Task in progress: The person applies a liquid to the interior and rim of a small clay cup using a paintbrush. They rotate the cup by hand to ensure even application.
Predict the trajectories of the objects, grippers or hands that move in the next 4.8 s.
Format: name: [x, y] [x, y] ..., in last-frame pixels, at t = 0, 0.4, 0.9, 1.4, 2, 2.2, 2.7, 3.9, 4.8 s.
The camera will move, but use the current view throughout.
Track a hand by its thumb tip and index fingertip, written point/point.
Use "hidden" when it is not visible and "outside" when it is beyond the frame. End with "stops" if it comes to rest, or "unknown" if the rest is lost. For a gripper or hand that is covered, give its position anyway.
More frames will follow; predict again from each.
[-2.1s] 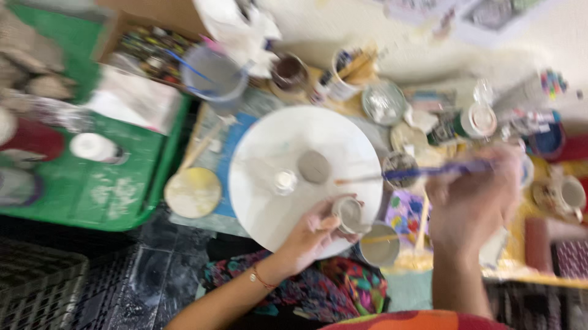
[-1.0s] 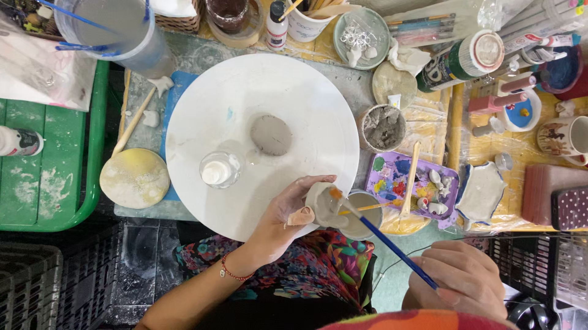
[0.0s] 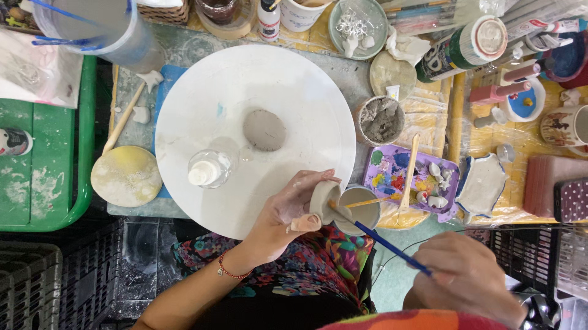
small gray clay cup: [326, 202] [327, 202] [331, 206] [332, 205] [330, 203] [329, 204] [320, 209] [320, 207] [315, 212]
blue-handled paintbrush: [404, 257] [434, 239] [440, 253] [431, 252] [411, 247] [393, 266] [387, 268] [407, 261] [401, 261]
left hand: [317, 222]/[332, 177] [323, 228]/[333, 178] [333, 240]/[336, 192] [332, 237]/[335, 195] [329, 231]/[331, 186] [322, 226]/[329, 181] [302, 201]/[330, 190] [297, 191]/[330, 188] [293, 185]/[334, 202]
right hand: [411, 257]/[419, 238] [528, 274]/[493, 240] [473, 263]/[457, 250] [493, 266]/[465, 256] [426, 259]/[427, 262] [411, 271]/[420, 278] [411, 276]/[428, 282] [409, 277]/[407, 277] [386, 268]/[390, 260]

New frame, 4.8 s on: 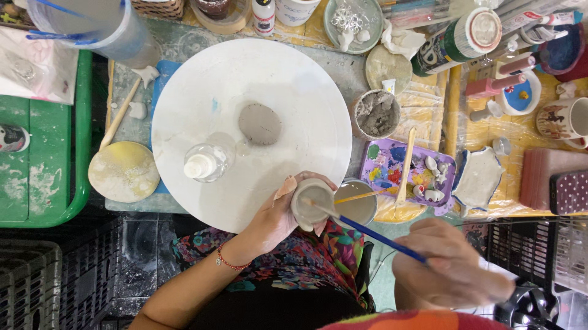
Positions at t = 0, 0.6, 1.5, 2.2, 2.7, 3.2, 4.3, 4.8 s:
small gray clay cup: [313, 202] [308, 206] [316, 197] [321, 198] [323, 199] [317, 187] [327, 182] [328, 186]
blue-handled paintbrush: [400, 248] [396, 237] [378, 256] [398, 254] [421, 226] [366, 252] [379, 237] [392, 236]
left hand: [290, 174]/[333, 191] [292, 176]/[329, 198] [295, 176]/[327, 179] [306, 190]/[327, 176] [305, 190]/[328, 176] [296, 183]/[323, 166] [313, 200]/[320, 163] [320, 205]/[325, 165]
right hand: [385, 255]/[388, 248] [418, 233]/[404, 220] [394, 274]/[411, 276] [403, 260]/[415, 269] [489, 238]/[458, 224] [394, 267]/[392, 270] [408, 259]/[410, 253] [423, 254]/[422, 261]

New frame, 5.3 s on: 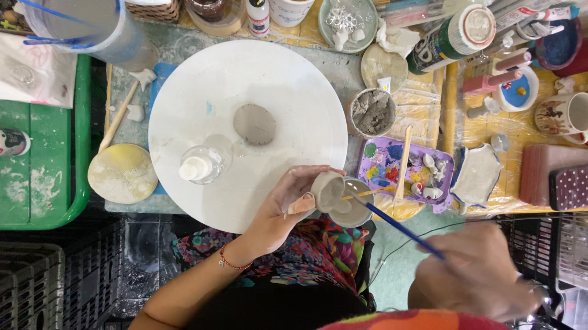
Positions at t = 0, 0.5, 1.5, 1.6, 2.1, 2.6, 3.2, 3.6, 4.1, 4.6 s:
small gray clay cup: [329, 192] [335, 200] [339, 197] [338, 196] [339, 196] [341, 197] [348, 204] stops
blue-handled paintbrush: [424, 245] [416, 231] [455, 232] [458, 232] [458, 231] [459, 209] [473, 202] [435, 273] [431, 264] [441, 263]
left hand: [318, 203]/[328, 171] [323, 221]/[336, 188] [333, 227]/[336, 193] [333, 225]/[335, 194] [333, 225]/[335, 195] [334, 226]/[337, 193] [340, 231]/[346, 179] [344, 231]/[345, 170] [344, 233]/[349, 179] [343, 233]/[349, 183]
right hand: [413, 256]/[418, 243] [481, 233]/[459, 217] [526, 244]/[501, 230] [527, 244]/[502, 229] [540, 245]/[515, 227] [547, 221]/[512, 213] [535, 213]/[514, 203] [440, 281]/[459, 280] [435, 261]/[468, 268] [435, 256]/[440, 260]

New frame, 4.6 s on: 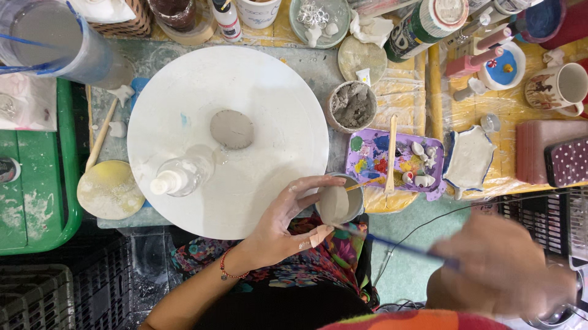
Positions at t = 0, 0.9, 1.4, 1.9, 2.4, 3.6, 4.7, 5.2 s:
small gray clay cup: [333, 204] [335, 215] [331, 212] [331, 208] [332, 215] [335, 217] [335, 219] [332, 223]
blue-handled paintbrush: [432, 257] [449, 156] [423, 161] [417, 177] [390, 173] [424, 180] [454, 221] [451, 190]
left hand: [328, 233]/[331, 182] [329, 245]/[321, 169] [322, 239]/[317, 165] [319, 230]/[317, 160] [317, 240]/[314, 159] [318, 244]/[317, 162] [322, 244]/[320, 164] [315, 247]/[318, 167]
right hand: [426, 250]/[430, 254] [528, 136]/[484, 147] [465, 154]/[456, 155] [455, 151]/[436, 167] [420, 152]/[408, 155] [465, 158]/[448, 168] [490, 209]/[477, 202] [497, 176]/[477, 180]

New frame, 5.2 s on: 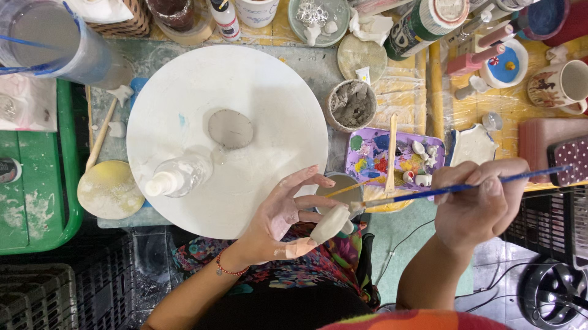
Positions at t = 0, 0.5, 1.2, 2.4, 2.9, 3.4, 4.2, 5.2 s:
small gray clay cup: [331, 224] [323, 201] [305, 180] [304, 180] [302, 178] stops
blue-handled paintbrush: [452, 190] [435, 183] [378, 248] [351, 253] [360, 255] [366, 248] [371, 250] [358, 242]
left hand: [314, 248]/[317, 168] [315, 227]/[309, 162] [316, 211]/[296, 165] [321, 206]/[293, 168] [320, 201]/[288, 166] [316, 202]/[290, 167] [315, 200]/[285, 160] [316, 199]/[287, 162]
right hand: [499, 176]/[479, 179] [486, 169]/[468, 174] [409, 281]/[435, 268] [378, 284]/[376, 269] [387, 291]/[385, 278] [396, 274]/[392, 265] [396, 277]/[387, 269] [384, 260]/[378, 256]

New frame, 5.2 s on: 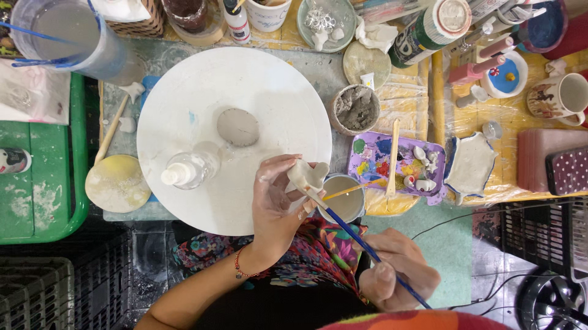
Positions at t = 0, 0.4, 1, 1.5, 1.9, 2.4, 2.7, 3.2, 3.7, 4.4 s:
blue-handled paintbrush: [362, 243] [383, 253] [380, 239] [365, 239] [377, 252] [380, 254] [355, 241] [369, 253] [371, 259] [351, 246]
right hand: [388, 261]/[381, 258] [419, 276]/[426, 264] [409, 255]/[413, 248] [390, 254]/[399, 244] [403, 267]/[409, 257] [410, 268]/[412, 259] [373, 260]/[384, 247] [399, 276]/[411, 267] [391, 280]/[394, 272] [366, 265]/[364, 262]

